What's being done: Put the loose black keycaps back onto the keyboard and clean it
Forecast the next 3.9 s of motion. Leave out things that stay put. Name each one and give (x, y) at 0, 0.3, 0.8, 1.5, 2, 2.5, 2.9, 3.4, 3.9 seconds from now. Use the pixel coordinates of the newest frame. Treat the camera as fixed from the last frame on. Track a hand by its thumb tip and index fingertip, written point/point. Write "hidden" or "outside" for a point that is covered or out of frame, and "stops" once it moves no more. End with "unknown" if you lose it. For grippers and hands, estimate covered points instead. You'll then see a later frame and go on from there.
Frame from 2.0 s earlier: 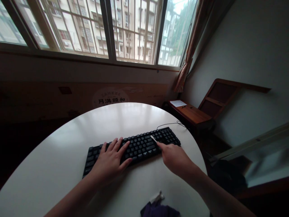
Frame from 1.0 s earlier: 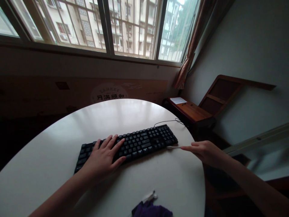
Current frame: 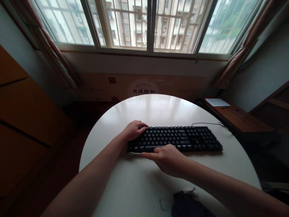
white toothbrush: (142, 154) (175, 153) (254, 153) (202, 131) (224, 163) (173, 128) (124, 133) (126, 136) (124, 144)
left hand: (145, 129)/(149, 128) (145, 128)/(149, 128) (147, 126)/(148, 127) (148, 126)/(148, 127) (148, 126)/(148, 127) (169, 129)/(168, 133) (132, 128)/(130, 134) (125, 136)/(128, 137) (123, 144)/(124, 149)
right hand: (154, 157)/(143, 155) (190, 155)/(177, 153) (279, 167)/(259, 154) (213, 140)/(204, 132) (240, 174)/(223, 162) (189, 144)/(188, 146) (187, 147)/(183, 142) (213, 135)/(210, 131) (206, 138)/(201, 131)

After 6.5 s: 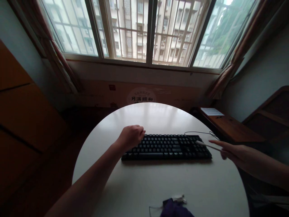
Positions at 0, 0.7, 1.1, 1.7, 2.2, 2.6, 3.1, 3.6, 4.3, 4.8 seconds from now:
white toothbrush: hidden (136, 132) (162, 131) (146, 126) (142, 136) (167, 135) (189, 130) (136, 132) (150, 131) (161, 124)
left hand: (145, 134)/(142, 138) (154, 158)/(147, 157) (155, 157)/(147, 155) (150, 158)/(144, 159) stops

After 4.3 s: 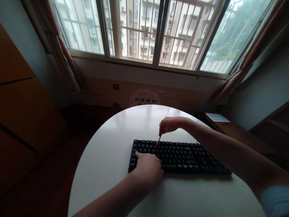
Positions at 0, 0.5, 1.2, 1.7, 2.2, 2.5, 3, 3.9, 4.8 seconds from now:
white toothbrush: (160, 137) (172, 129) (178, 128) (190, 137) (197, 127) (203, 127) (203, 154) (208, 177) (230, 173)
left hand: (162, 171)/(155, 168) (161, 170)/(154, 168) (161, 168)/(155, 167) (161, 167)/(155, 166) (161, 166)/(154, 166) (161, 166)/(154, 166) (161, 145)/(159, 138) (162, 149)/(162, 139) unknown
right hand: (164, 133)/(160, 136) (175, 125)/(171, 128) (184, 127)/(178, 127) (195, 133)/(189, 136) (203, 125)/(196, 126) (210, 129)/(202, 128) (209, 159)/(197, 149) (225, 199)/(205, 178) (241, 197)/(232, 179)

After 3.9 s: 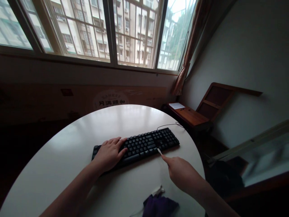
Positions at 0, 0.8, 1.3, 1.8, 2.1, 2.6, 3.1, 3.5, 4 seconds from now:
white toothbrush: (163, 156) (174, 146) (173, 151) (169, 150) (142, 150) (107, 160) (125, 164) (141, 147) (155, 132)
right hand: (172, 166)/(162, 158) (180, 160)/(175, 150) (179, 164)/(174, 153) (178, 164)/(171, 153) (153, 156)/(144, 151) (119, 159)/(107, 163) (136, 156)/(125, 161) (149, 150)/(141, 150) (160, 137)/(154, 134)

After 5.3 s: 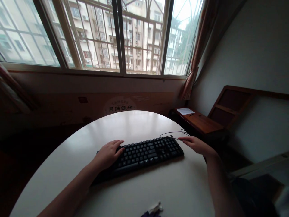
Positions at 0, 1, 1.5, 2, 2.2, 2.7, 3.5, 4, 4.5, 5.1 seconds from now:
white toothbrush: (179, 139) (190, 148) (195, 152) (193, 172) (179, 161) (170, 147) (147, 190) (155, 191) (156, 199) (159, 211)
purple cloth: (151, 215) (151, 215) (151, 215) (151, 215) (151, 215) (151, 215) (151, 215) outside (209, 183) (143, 156)
left hand: (124, 148)/(124, 142) (123, 147)/(124, 142) (124, 147)/(124, 144) (112, 139)/(112, 144) (106, 138)/(105, 143) (118, 145)/(119, 141) (119, 145)/(121, 145) (147, 196)/(150, 191) (149, 204)/(144, 203) (135, 154)/(136, 143)
right hand: (180, 141)/(176, 139) (196, 150)/(190, 148) (201, 155)/(195, 153) (205, 175)/(202, 176) (186, 165)/(185, 168) (174, 154)/(170, 148) (163, 212)/(154, 205) outside (226, 171)/(213, 163) (148, 148)/(149, 144)

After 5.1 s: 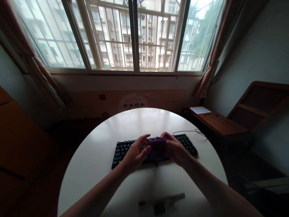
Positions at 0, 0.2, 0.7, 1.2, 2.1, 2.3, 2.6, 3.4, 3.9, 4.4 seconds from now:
purple cloth: (157, 149) (157, 152) (148, 159) (150, 158) (161, 165) (156, 162) (154, 159) (159, 153) (130, 150) (129, 152)
left hand: (151, 146)/(151, 137) (151, 150)/(149, 151) (150, 148)/(146, 148) (152, 154)/(149, 146) (153, 155)/(151, 160) (151, 150)/(149, 154) (148, 144)/(148, 147) (122, 126)/(125, 125) (120, 153)/(120, 140) (122, 153)/(120, 138)
right hand: (163, 142)/(163, 139) (162, 146)/(164, 143) (159, 147)/(158, 138) (162, 143)/(161, 143) (156, 156)/(154, 145) (155, 154)/(157, 157) (163, 142)/(161, 146) (158, 136)/(157, 142) (120, 147)/(124, 148) (120, 148)/(123, 150)

